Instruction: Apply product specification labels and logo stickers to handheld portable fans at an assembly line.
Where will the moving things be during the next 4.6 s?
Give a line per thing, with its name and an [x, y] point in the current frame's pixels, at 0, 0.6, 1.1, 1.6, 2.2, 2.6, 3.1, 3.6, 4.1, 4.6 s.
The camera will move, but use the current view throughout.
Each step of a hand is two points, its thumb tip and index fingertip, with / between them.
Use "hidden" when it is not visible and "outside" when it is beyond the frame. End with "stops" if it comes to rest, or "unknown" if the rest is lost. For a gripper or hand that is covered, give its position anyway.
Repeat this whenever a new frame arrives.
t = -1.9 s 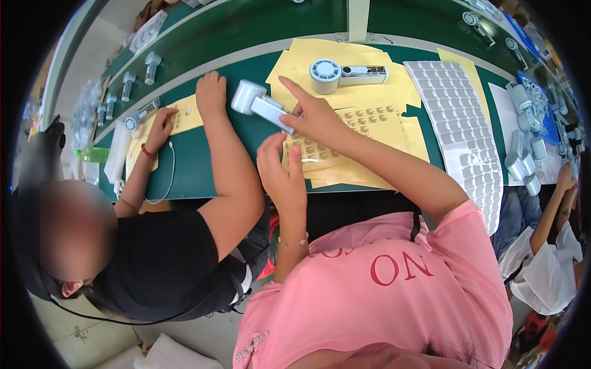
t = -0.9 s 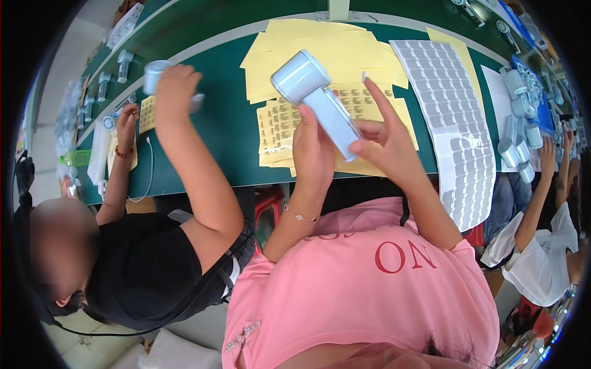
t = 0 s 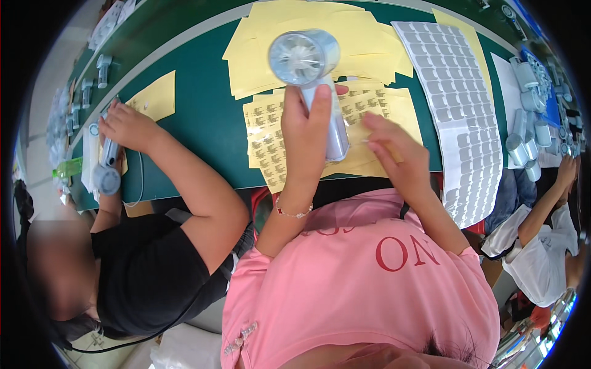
light blue handheld fan: [314, 88] [352, 98] [343, 100] [343, 98] [347, 98] [357, 99] [347, 98] [293, 101] [310, 104] [269, 119]
light blue handheld fan: outside outside outside outside outside outside outside outside outside [316, 34]
yellow sheet of specification labels: [325, 135] [312, 138] stops
left hand: [324, 83]/[322, 79] [367, 101]/[344, 102] [361, 106]/[331, 104] [359, 102]/[336, 100] [363, 104]/[335, 102] [370, 109]/[341, 103] [354, 110]/[335, 97] [299, 109]/[292, 100] [314, 116]/[297, 105] [253, 127]/[281, 108]
right hand: [373, 140]/[371, 130] [376, 111]/[381, 109] [379, 135]/[384, 130] [374, 114]/[379, 112] [382, 118]/[388, 116] [376, 111]/[382, 112] [397, 83]/[382, 35] outside outside [349, 47]/outside

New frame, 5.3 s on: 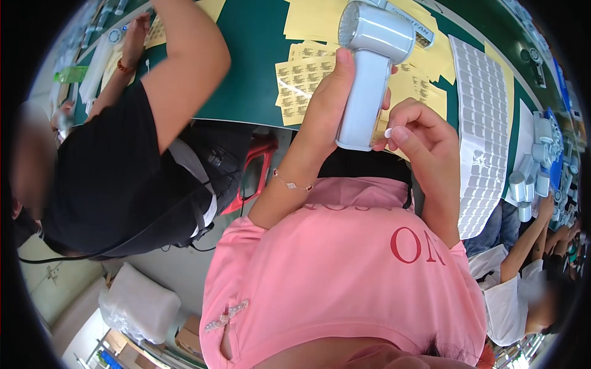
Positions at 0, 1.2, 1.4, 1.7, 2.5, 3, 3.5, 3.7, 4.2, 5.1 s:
light blue handheld fan: [371, 66] [365, 82] [365, 82] [364, 82] [352, 78] [329, 49] [293, 1] stops
light blue handheld fan: [409, 22] [409, 22] [409, 22] [409, 22] [409, 22] [409, 22] [409, 22] [396, 0] [411, 16] [374, 53]
small clear specification label: [379, 139] [360, 148] [359, 148] [356, 140] [356, 137] [349, 104] [329, 44] [321, 25] stops
left hand: [331, 45]/[392, 69] [325, 47]/[386, 73] [328, 50]/[388, 75] [330, 50]/[391, 77] [311, 47]/[382, 68] [289, 37]/[353, 41] [345, 116]/[340, 90] [350, 114]/[348, 90] [368, 88]/[368, 67] [374, 56]/[366, 61]
right hand: [396, 125]/[394, 122] [377, 145]/[377, 140] [376, 144]/[378, 139] [385, 145]/[387, 141] [372, 177]/[385, 144] [366, 122]/[447, 61] [312, 31]/outside [374, 20]/outside [418, 63]/[463, 29] [423, 90]/[424, 90]

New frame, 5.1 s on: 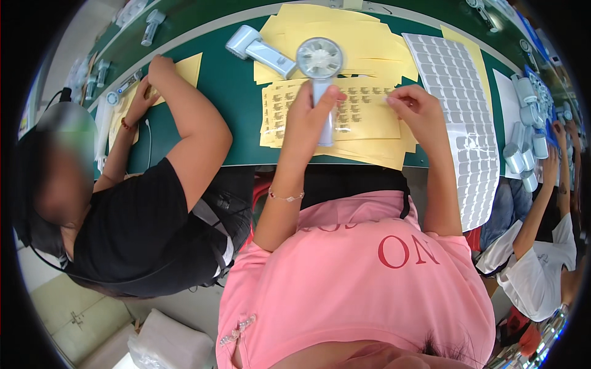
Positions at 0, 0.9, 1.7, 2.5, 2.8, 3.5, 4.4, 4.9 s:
light blue handheld fan: [321, 85] [346, 77] [325, 86] [325, 93] [314, 90] [231, 57] [237, 55] [237, 55]
light blue handheld fan: hidden hidden hidden hidden hidden outside outside [355, 125]
left hand: [333, 83]/[332, 88] [362, 84]/[344, 87] [304, 68]/[355, 76] [302, 73]/[356, 82] [287, 74]/[341, 76] [313, 129]/[300, 110] [318, 123]/[301, 107] [344, 148]/[371, 96]
right hand: [391, 98]/[393, 98] [390, 119]/[394, 117] [351, 141]/[355, 134] [347, 145]/[352, 140] [376, 110]/[381, 99] [255, 46]/[242, 5] outside [364, 166]/[450, 99]

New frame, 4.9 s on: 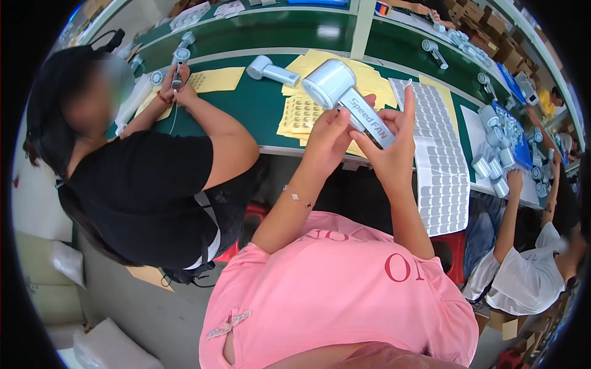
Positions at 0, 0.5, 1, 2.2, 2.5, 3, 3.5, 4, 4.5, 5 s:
light blue handheld fan: [349, 101] [351, 100] [367, 101] [368, 110] [363, 108] [350, 99] [350, 103] [351, 106] [350, 108] [346, 109]
small clear specification label: hidden hidden hidden hidden hidden [356, 136] [344, 129] [344, 131] [343, 132] [339, 133]
left hand: [342, 106]/[359, 93] [345, 94]/[361, 100] [378, 102]/[362, 117] [380, 116]/[355, 126] [377, 111]/[355, 123] [334, 76]/[363, 106] [331, 79]/[361, 104] [330, 81]/[361, 105] [331, 82]/[362, 109] [324, 80]/[359, 110]
right hand: [353, 136]/[405, 90] [373, 119]/[380, 104] [387, 121]/[389, 122] [377, 131]/[381, 131] [379, 138]/[383, 136] [365, 132]/[367, 129] [351, 128]/[355, 125] [352, 130]/[354, 125] [351, 132]/[354, 127] [363, 125]/[365, 124]

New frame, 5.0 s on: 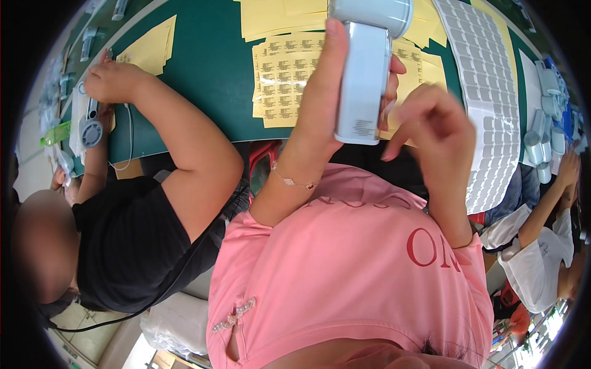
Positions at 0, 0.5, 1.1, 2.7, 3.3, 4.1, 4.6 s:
light blue handheld fan: [367, 55] [290, 4] outside stops
left hand: [319, 19]/[397, 68] [285, 34]/[304, 23] [351, 103]/[341, 90] [388, 45]/[376, 49] [407, 62]/[370, 60] [321, 21]/[384, 47] [323, 22]/[384, 50]
right hand: [405, 105]/[408, 100] [313, 46]/outside unknown

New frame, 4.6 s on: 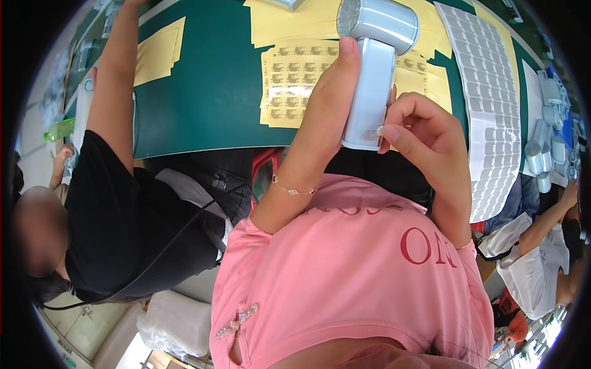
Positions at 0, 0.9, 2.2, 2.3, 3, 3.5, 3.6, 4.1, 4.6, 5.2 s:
light blue handheld fan: [375, 65] [369, 65] [324, 58] [349, 62] [330, 67] [362, 58] [359, 55] [334, 43] [337, 41] [363, 42]
small clear specification label: [370, 137] [364, 137] [334, 124] [352, 127] [361, 136] [386, 115] [391, 111] hidden hidden hidden
gray sticker: hidden hidden hidden hidden hidden hidden hidden [495, 179] [366, 138] [370, 126]
left hand: [335, 33]/[392, 61] [324, 36]/[384, 61] [311, 40]/[341, 57] [347, 51]/[353, 73] [360, 62]/[363, 74] [356, 37]/[402, 56] [351, 32]/[392, 47] [304, 31]/[348, 37] [311, 35]/[348, 37] [334, 39]/[363, 38]
right hand: [386, 130]/[388, 124] [380, 132]/[379, 125] [429, 81]/[430, 80] [415, 83]/[418, 80] [483, 119]/[485, 112] [489, 139]/[490, 133] [489, 139]/[488, 134] [511, 175]/[514, 141] [379, 145]/[381, 130] [375, 131]/[377, 122]

